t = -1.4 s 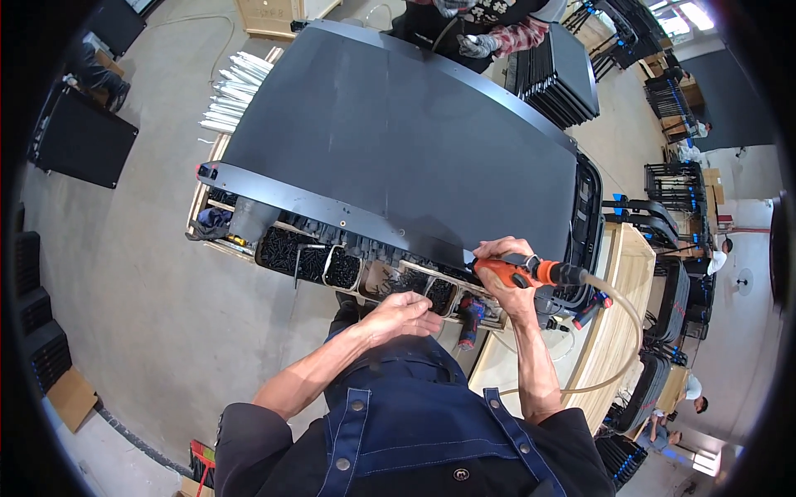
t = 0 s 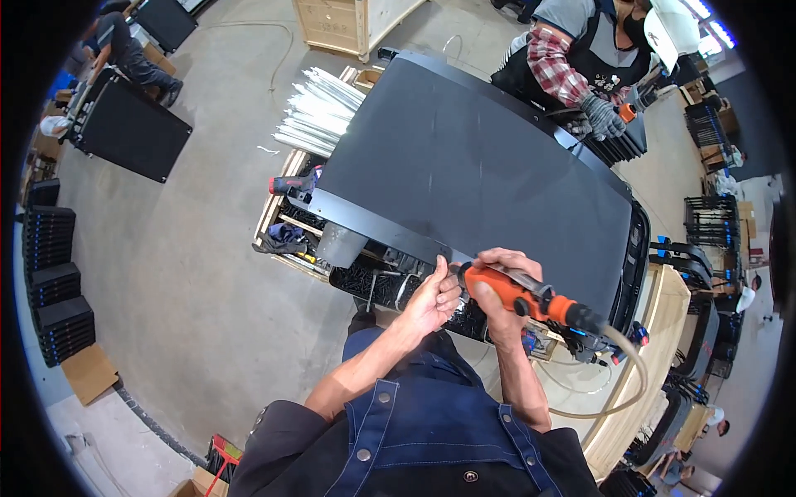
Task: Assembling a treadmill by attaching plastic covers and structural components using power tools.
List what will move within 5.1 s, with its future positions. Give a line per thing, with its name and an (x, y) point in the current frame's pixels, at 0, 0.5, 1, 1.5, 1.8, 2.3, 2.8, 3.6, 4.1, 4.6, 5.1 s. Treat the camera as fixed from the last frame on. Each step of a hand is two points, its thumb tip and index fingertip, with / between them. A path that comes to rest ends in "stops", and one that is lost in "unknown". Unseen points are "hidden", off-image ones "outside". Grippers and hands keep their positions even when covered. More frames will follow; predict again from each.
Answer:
orange pneumatic screwdriver: (516, 293) (476, 260) (490, 248) (511, 282) (478, 262) (331, 191) (299, 159) (459, 300) (578, 396) (558, 348) (610, 367)
left hand: (437, 258)/(453, 273) (418, 309)/(424, 299) (411, 297)/(415, 299) (396, 285)/(409, 286) (378, 268)/(383, 267) (325, 204)/(347, 207) (300, 154)/(283, 155) (393, 210)/(397, 203) (570, 320)/(570, 314) (587, 317)/(589, 315) (574, 299)/(569, 295)
right hand: (478, 285)/(503, 259) (432, 263)/(439, 238) (452, 253)/(468, 218) (512, 281)/(526, 245) (476, 251)/(490, 224) (305, 198)/(320, 163) (279, 177)/(285, 158) (429, 294)/(459, 277) (577, 384)/(577, 389) (564, 358)/(567, 356) (634, 377)/(631, 370)

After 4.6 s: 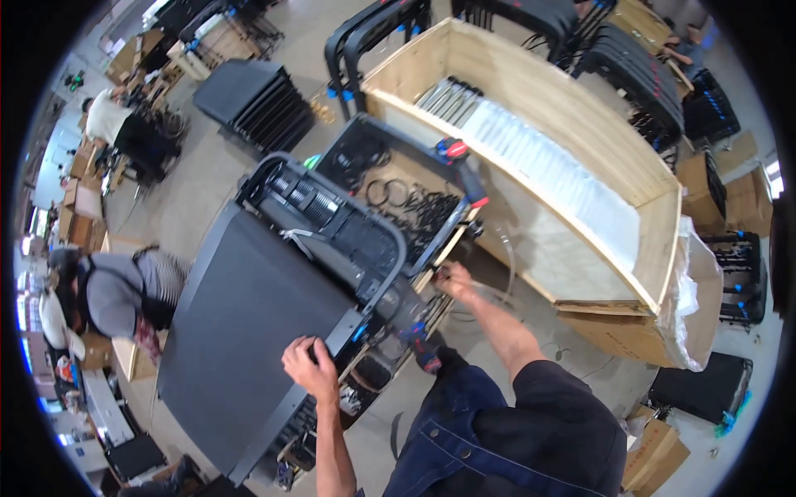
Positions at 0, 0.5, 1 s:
left hand: (334, 325)/(330, 324) (309, 340)/(305, 342) (293, 355)/(298, 371)
right hand: (463, 263)/(465, 254) (498, 197)/(490, 191) (439, 156)/(441, 161)

